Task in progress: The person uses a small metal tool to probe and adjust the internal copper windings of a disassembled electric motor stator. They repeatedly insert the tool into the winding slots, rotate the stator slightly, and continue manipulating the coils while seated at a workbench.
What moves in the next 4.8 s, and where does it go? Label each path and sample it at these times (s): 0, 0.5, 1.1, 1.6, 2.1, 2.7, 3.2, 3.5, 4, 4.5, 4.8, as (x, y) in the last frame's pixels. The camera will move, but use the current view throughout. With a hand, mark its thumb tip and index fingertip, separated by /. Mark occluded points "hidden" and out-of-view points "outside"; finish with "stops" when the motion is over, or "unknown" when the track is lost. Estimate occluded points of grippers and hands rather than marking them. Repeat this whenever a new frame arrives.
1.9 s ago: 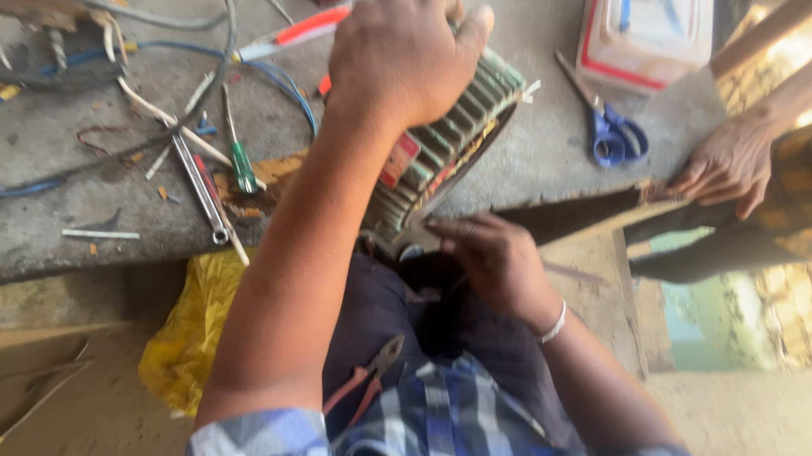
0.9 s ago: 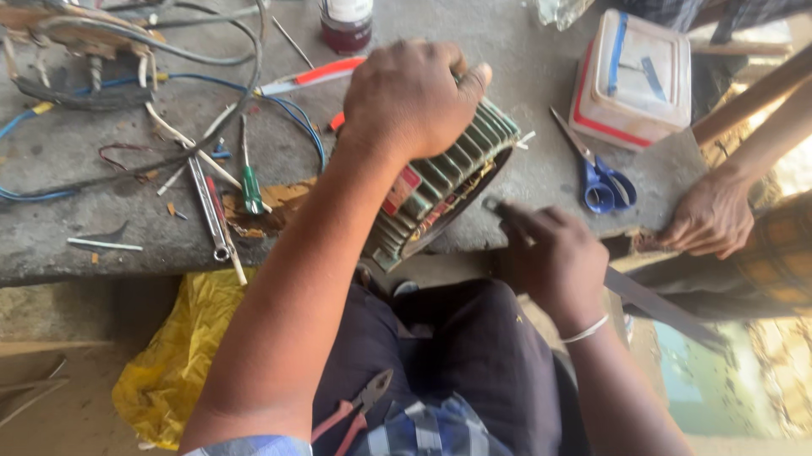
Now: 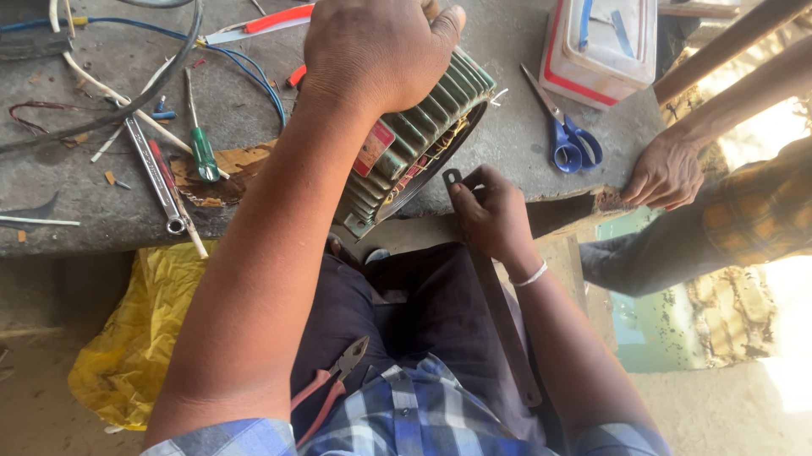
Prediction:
long flat metal blade: (491, 286) (492, 296) (474, 311) (456, 258) (456, 272) (478, 158) (504, 272) (515, 271) (494, 293) (498, 272) (500, 261)
left hand: (455, 12)/(423, 27) (436, 20)/(403, 42) (446, 8)/(406, 18) (445, 14)/(415, 20) (450, 18)/(417, 23) (451, 16)/(417, 22) (444, 15)/(412, 16) (443, 11)/(412, 19) (442, 11)/(416, 25) (443, 5)/(398, 11) (436, 12)/(397, 32)
right hand: (451, 188)/(459, 194) (423, 204)/(432, 206) (419, 212)/(412, 222) (457, 166)/(469, 168) (456, 164)/(468, 164) (468, 159)/(480, 156) (495, 138)/(481, 142) (491, 130)/(479, 136) (454, 159)/(441, 165) (426, 215)/(421, 199) (429, 215)/(433, 190)

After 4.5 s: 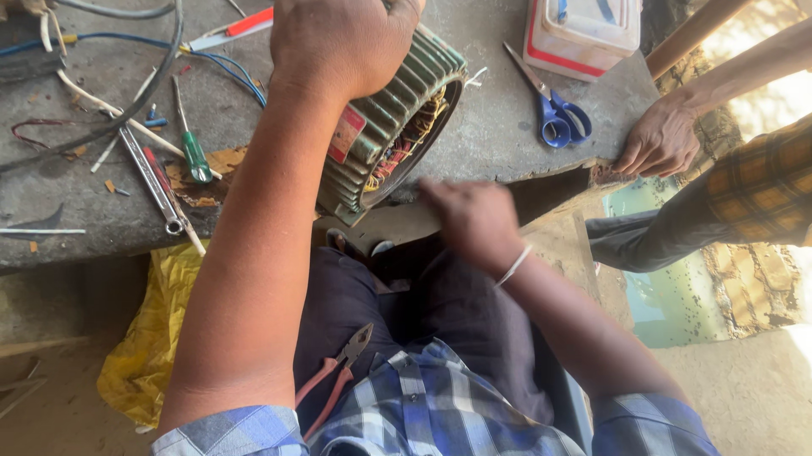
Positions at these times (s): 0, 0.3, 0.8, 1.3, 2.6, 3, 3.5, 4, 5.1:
long flat metal blade: (492, 251) (495, 240) (489, 241) (501, 246) (495, 258) (535, 197) (531, 200) (525, 193) (522, 197)
left hand: outside outside/(374, 20) outside/(384, 25) outside/(407, 6) (395, 20)/(382, 16) (445, 7)/(413, 26) unknown
right hand: (418, 201)/(413, 185) (421, 200)/(424, 176) (408, 216)/(404, 197) (415, 237)/(410, 220) (480, 252)/(473, 214) (419, 163)/(402, 134) (431, 153)/(415, 137) (424, 150)/(422, 140) (423, 155)/(422, 143)

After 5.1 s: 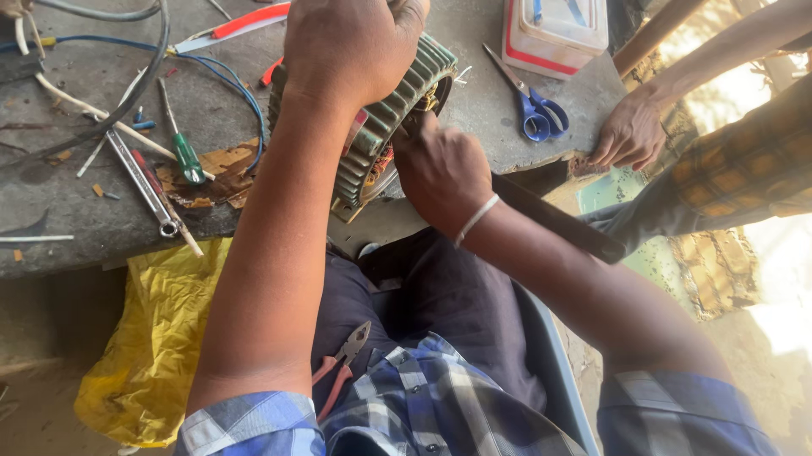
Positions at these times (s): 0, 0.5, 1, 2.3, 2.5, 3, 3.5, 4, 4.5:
long flat metal blade: (507, 190) (491, 187) (492, 183) (489, 169) (484, 175) (519, 193) (499, 189) (476, 173) (506, 194)
left hand: outside/(399, 21) outside/(386, 18) outside/(386, 2) (411, 2)/(380, 27) (411, 4)/(382, 15) outside/(385, 15) outside/(386, 13) outside/(383, 23) outside/(383, 1)
right hand: (412, 153)/(409, 141) (401, 155)/(405, 156) (397, 149)/(398, 149) (398, 151)/(395, 143) (393, 151)/(399, 154) (424, 152)/(395, 123) (410, 148)/(393, 122) (399, 143)/(414, 149) (438, 170)/(415, 131)

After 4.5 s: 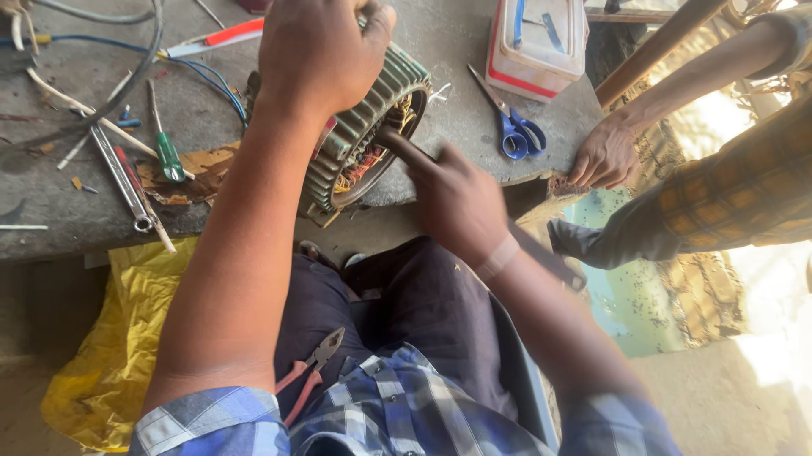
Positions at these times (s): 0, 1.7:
right hand: (418, 182)/(396, 142) (379, 162)/(365, 148)

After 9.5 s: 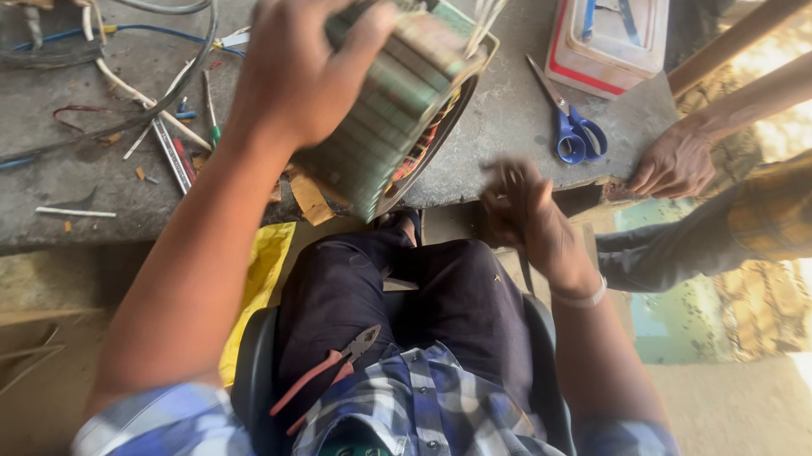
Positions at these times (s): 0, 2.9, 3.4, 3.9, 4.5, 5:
long flat metal blade: (523, 253) (514, 326) (509, 308) (506, 316) (498, 265) (487, 267)
right hand: (537, 191)/(489, 184) (499, 261)/(493, 235) (486, 259)/(495, 228) (478, 270)/(472, 234) (419, 192)/(401, 156) (406, 194)/(396, 162)

